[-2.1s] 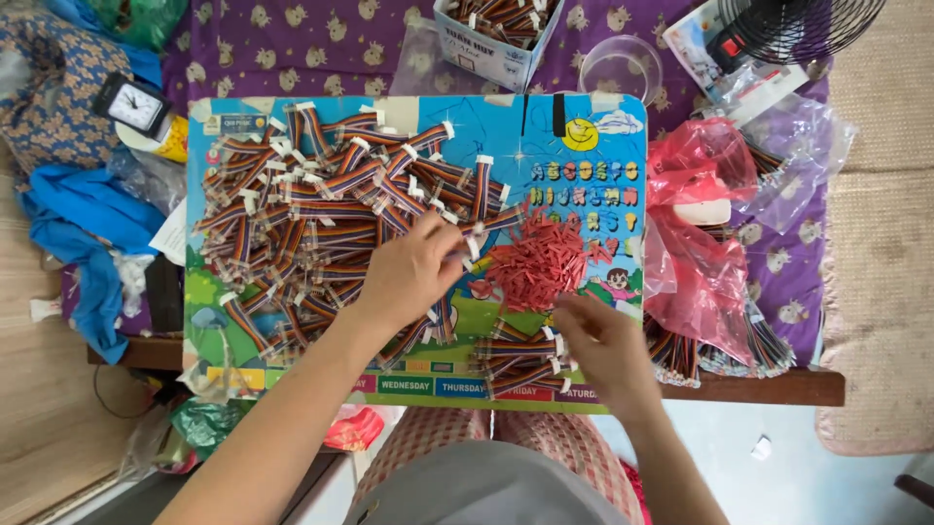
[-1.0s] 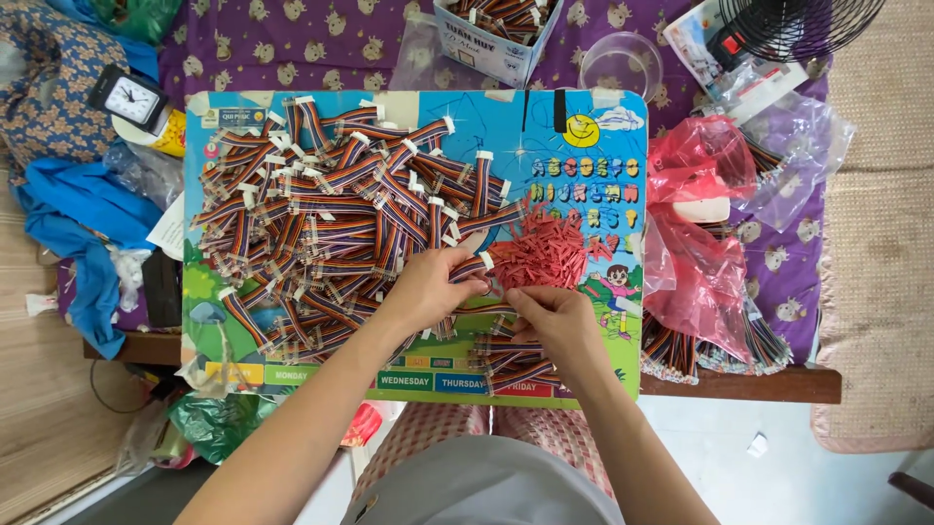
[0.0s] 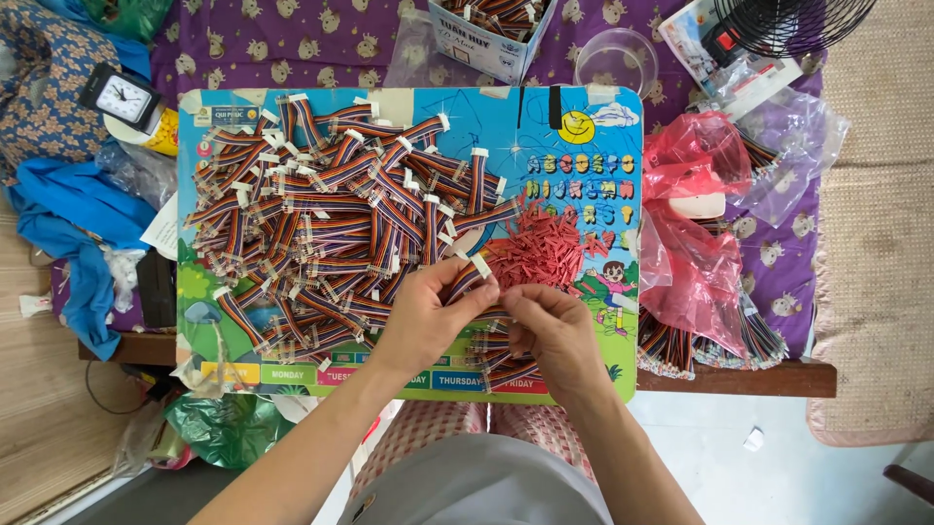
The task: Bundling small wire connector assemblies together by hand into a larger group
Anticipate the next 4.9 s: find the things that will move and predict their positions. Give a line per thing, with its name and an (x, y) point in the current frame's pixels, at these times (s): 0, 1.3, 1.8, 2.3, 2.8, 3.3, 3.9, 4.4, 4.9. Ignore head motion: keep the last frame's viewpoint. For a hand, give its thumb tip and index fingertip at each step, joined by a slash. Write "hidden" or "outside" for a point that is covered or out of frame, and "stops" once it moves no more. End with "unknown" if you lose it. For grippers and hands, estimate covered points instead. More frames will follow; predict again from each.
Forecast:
rainbow ribbon cable with white connector: (490, 314) (490, 317) (489, 321) (488, 326) (486, 329) (521, 337) hidden hidden hidden
rainbow ribbon cable with white connector: (464, 280) (479, 304) (476, 321) (482, 331) (484, 333) (519, 344) hidden hidden hidden
rainbow ribbon cable with white connector: hidden hidden hidden hidden hidden (424, 252) (470, 293) (498, 300) (478, 317)
left hand: (502, 288)/(497, 293) (502, 316)/(510, 299) (492, 325)/(511, 301) (516, 363)/(526, 312) (510, 335)/(517, 315) (440, 262)/(421, 266) (475, 297)/(484, 297) (512, 307)/(514, 292) (499, 332)/(510, 308)
right hand: (510, 300)/(504, 299) (513, 315)/(509, 307) (525, 313)/(518, 303) (525, 317)/(509, 330) (516, 327)/(503, 334) (557, 329)/(568, 361) (526, 321)/(521, 310) (516, 313)/(515, 308) (517, 323)/(512, 302)

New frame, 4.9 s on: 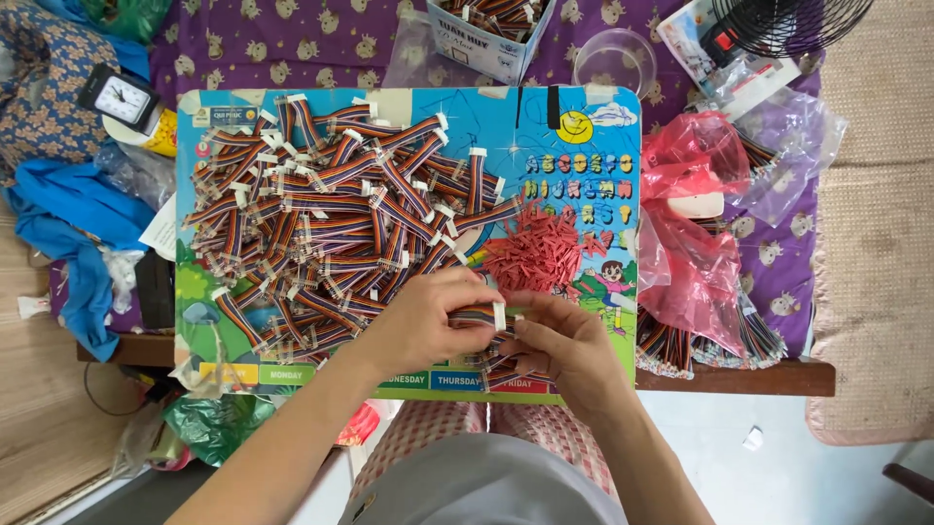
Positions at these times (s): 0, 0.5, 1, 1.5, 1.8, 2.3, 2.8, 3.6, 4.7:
rainbow ribbon cable with white connector: (474, 316) (481, 334) (490, 333) (514, 342) hidden hidden hidden hidden hidden
rainbow ribbon cable with white connector: hidden hidden hidden (405, 218) (473, 312) (491, 340) (491, 319) (489, 324) (516, 316)
rainbow ribbon cable with white connector: hidden hidden hidden hidden hidden (472, 299) (480, 311) (483, 327) (514, 311)
left hand: (495, 332)/(506, 307) (491, 336)/(520, 307) (510, 341)/(520, 321) (416, 232)/(422, 222) (484, 314)/(490, 311) (475, 319)/(467, 302) (514, 328)/(519, 313) (490, 334)/(525, 307) (437, 270)/(438, 261)
right hand: (513, 322)/(509, 301) (520, 325)/(507, 343) (513, 337)/(504, 354) (554, 341)/(562, 365) (504, 325)/(504, 313) (522, 335)/(518, 323) (519, 313)/(514, 310) (526, 325)/(511, 347) (563, 328)/(571, 355)

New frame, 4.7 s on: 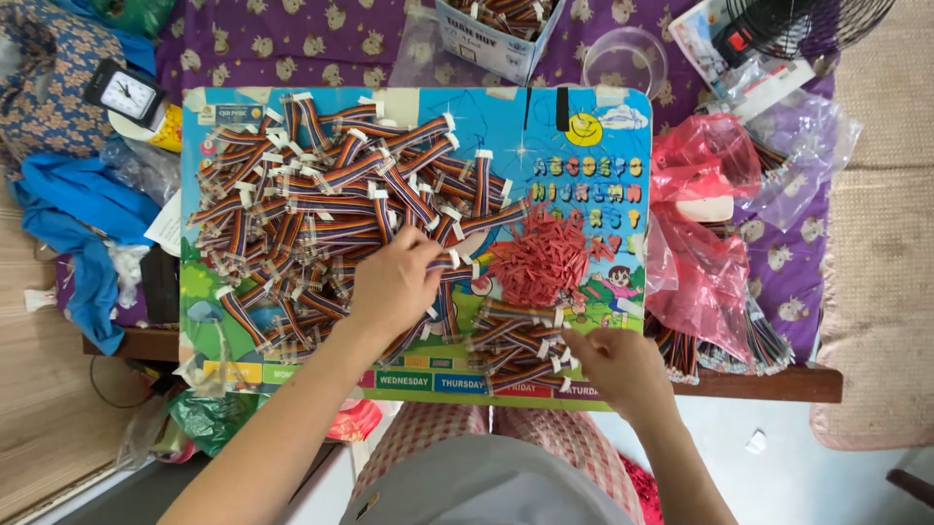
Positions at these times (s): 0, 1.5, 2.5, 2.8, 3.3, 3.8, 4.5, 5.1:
rainbow ribbon cable with white connector: (450, 273) (483, 337) (486, 337) (488, 336) (515, 344) hidden hidden hidden
rainbow ribbon cable with white connector: hidden hidden hidden hidden (464, 269) (522, 300) (522, 304) hidden
rainbow ribbon cable with white connector: (492, 220) (492, 220) (492, 220) (492, 220) (492, 220) (475, 225) (556, 270) (499, 313)
rainbow ribbon cable with white connector: hidden hidden hidden hidden hidden hidden (470, 281) (488, 314)
left hand: (442, 271)/(442, 262) (499, 339)/(525, 315) (494, 341)/(530, 314) (507, 341)/(524, 322) (490, 288)/(489, 283) (485, 247)/(472, 242) (464, 287)/(465, 270) (507, 313)/(529, 298)
right hand: (569, 332)/(577, 359) (522, 323)/(515, 325) (529, 330)/(514, 336) (528, 338)/(512, 336) (540, 340)/(564, 375) (545, 312)/(535, 322) (581, 293)/(580, 278) (532, 316)/(520, 306)

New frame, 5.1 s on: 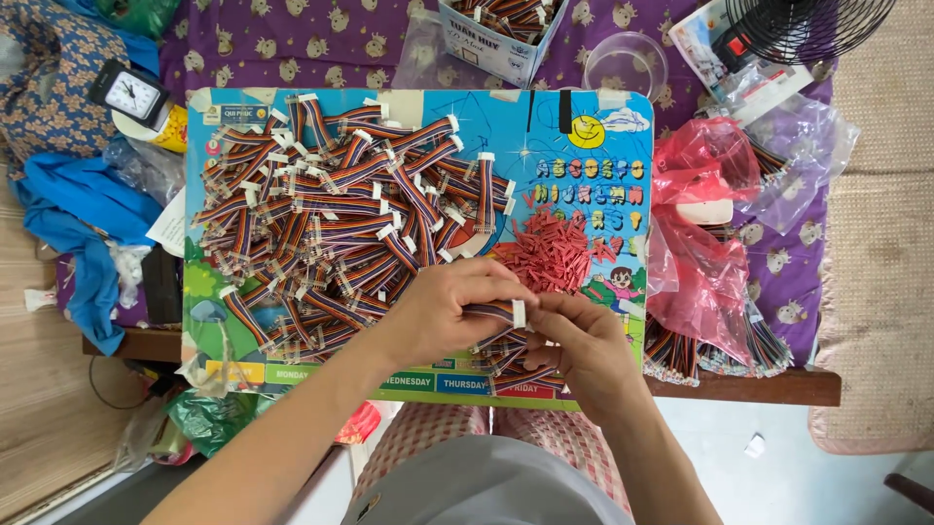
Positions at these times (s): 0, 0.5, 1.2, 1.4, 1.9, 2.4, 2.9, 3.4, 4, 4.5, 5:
rainbow ribbon cable with white connector: (504, 311) (523, 289) (537, 305) hidden hidden hidden hidden hidden hidden hidden hidden
rainbow ribbon cable with white connector: (492, 312) (464, 262) (484, 255) (502, 256) (500, 319) (495, 333) (496, 334) (528, 347) hidden hidden hidden
rainbow ribbon cable with white connector: (486, 190) (486, 190) (486, 190) (486, 190) (486, 190) (486, 190) (486, 190) (486, 190) (490, 190) (535, 280) (552, 263)
rainbow ribbon cable with white connector: hidden hidden hidden hidden hidden hidden hidden (475, 218) (530, 300) hidden hidden
rainbow ribbon cable with white connector: hidden hidden hidden hidden hidden hidden hidden hidden hidden (532, 175) (560, 232)
left hand: (511, 312)/(533, 297) (482, 264)/(496, 256) (483, 263)/(477, 246) (519, 274)/(520, 263) (520, 329)/(537, 305) (502, 340)/(538, 315) (518, 342)/(535, 324) (508, 233)/(483, 238) (502, 206)/(483, 211) (545, 191)/(529, 190) (579, 243)/(591, 232)
right hand: (534, 315)/(523, 306) (561, 312)/(554, 298) (583, 310)/(570, 301) (543, 305)/(531, 307) (541, 317)/(530, 314) (540, 327)/(524, 344) (532, 336)/(515, 344) (562, 342)/(566, 375) (590, 277)/(582, 277) (570, 282)/(565, 272) (580, 259)/(566, 262)

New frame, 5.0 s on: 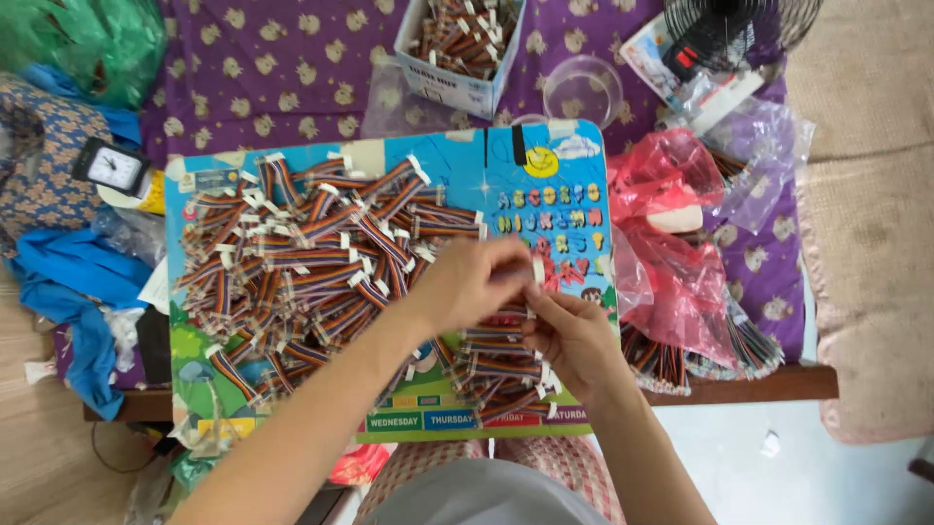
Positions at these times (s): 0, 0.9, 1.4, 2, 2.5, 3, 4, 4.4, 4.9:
rainbow ribbon cable with white connector: (504, 303) (436, 380) (444, 389) (500, 391) hidden hidden hidden hidden hidden
rainbow ribbon cable with white connector: (511, 271) (437, 369) (445, 384) (500, 397) hidden hidden hidden hidden hidden
rainbow ribbon cable with white connector: hidden hidden hidden (386, 256) (454, 344) (474, 360) (461, 363) (461, 373) (481, 377)
rainbow ribbon cable with white connector: hidden hidden hidden hidden hidden (455, 286) (453, 362) (455, 373) (465, 328)
left hand: (524, 283)/(534, 272) (441, 395)/(463, 365) (454, 411)/(479, 378) (395, 265)/(406, 254) (463, 359)/(473, 349) (467, 298)/(467, 294) (467, 378)/(489, 347) (478, 429)/(500, 354) (492, 354)/(493, 338)
right hand: (531, 295)/(521, 298) (477, 375)/(465, 390) (492, 397)/(475, 395) (543, 400)/(551, 426) (497, 363)/(494, 346) (502, 356)/(494, 343) (496, 363)/(486, 370) (505, 367)/(490, 378) (510, 380)/(505, 395)

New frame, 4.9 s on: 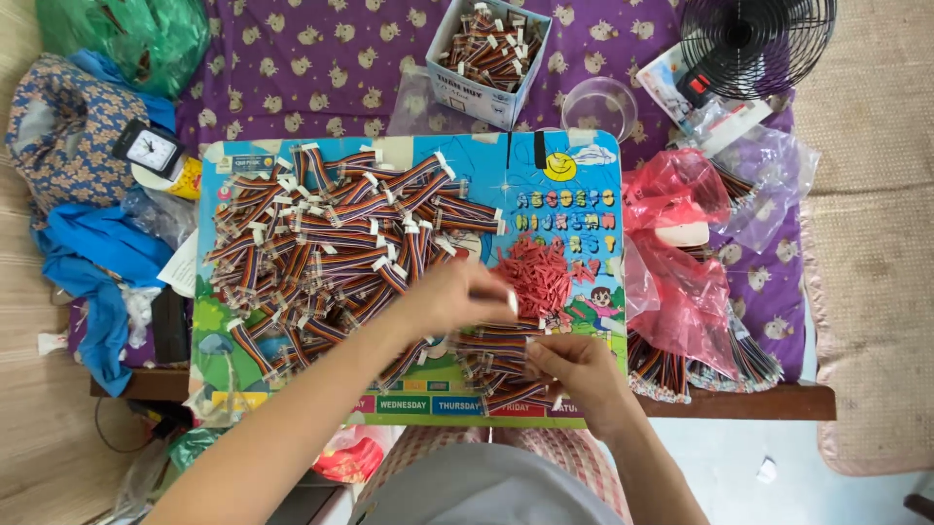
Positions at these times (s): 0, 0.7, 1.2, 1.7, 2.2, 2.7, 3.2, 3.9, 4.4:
rainbow ribbon cable with white connector: (489, 298) (483, 304) (496, 314) (490, 318) (489, 323) (489, 332) (483, 337) (517, 362) hidden
rainbow ribbon cable with white connector: hidden hidden (487, 257) (487, 311) (486, 329) (489, 343) (477, 338) (517, 370) hidden
rainbow ribbon cable with white connector: (470, 216) (470, 216) (470, 216) (470, 216) (470, 216) (470, 216) (470, 216) (476, 202) (498, 236)
left hand: (513, 321)/(514, 309) (490, 311)/(502, 311) (494, 270)/(484, 264) (496, 323)/(513, 306) (489, 334)/(512, 313) (474, 338)/(508, 312) (494, 340)/(512, 325) (477, 208)/(479, 196) (512, 244)/(518, 247)
right hand: (528, 348)/(522, 364) (533, 309)/(533, 295) (525, 330)/(520, 320) (517, 318)/(511, 312) (521, 329)/(524, 304) (514, 328)/(498, 325) (513, 339)/(498, 342) (540, 352)/(580, 387) (534, 302)/(531, 293)

